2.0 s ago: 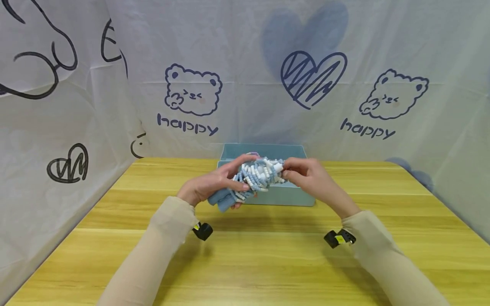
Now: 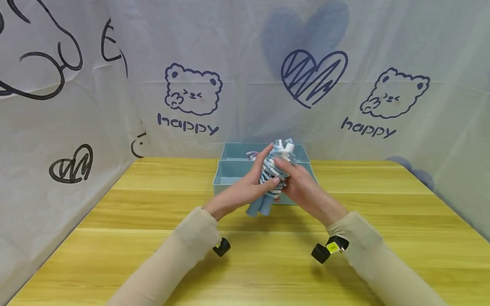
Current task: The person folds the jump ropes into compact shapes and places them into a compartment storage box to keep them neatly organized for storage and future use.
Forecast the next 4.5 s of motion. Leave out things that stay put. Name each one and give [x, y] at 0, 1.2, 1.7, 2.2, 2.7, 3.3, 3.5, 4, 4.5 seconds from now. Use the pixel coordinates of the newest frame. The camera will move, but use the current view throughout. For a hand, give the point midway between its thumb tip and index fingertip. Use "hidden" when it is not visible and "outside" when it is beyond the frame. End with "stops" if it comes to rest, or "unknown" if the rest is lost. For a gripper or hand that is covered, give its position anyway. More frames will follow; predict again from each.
blue and white beaded jump rope: [273, 176] [287, 173] [284, 176] [286, 177] [298, 168] [294, 171] [294, 171] [296, 171] [273, 145]
left hand: [272, 160] [283, 195] [285, 198] [292, 201] [261, 174] [227, 160] [227, 164] stops
right hand: [270, 157] [278, 155] [272, 159] [275, 159] [286, 152] [282, 155] [281, 156] [285, 154] [267, 149]

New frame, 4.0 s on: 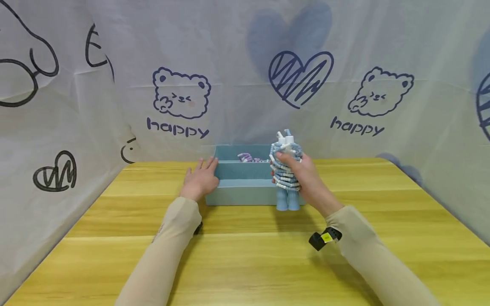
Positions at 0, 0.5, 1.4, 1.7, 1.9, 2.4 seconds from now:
blue and white beaded jump rope: [286, 170] [262, 146] [246, 178] stops
right hand: [274, 153] [257, 149] [240, 173] stops

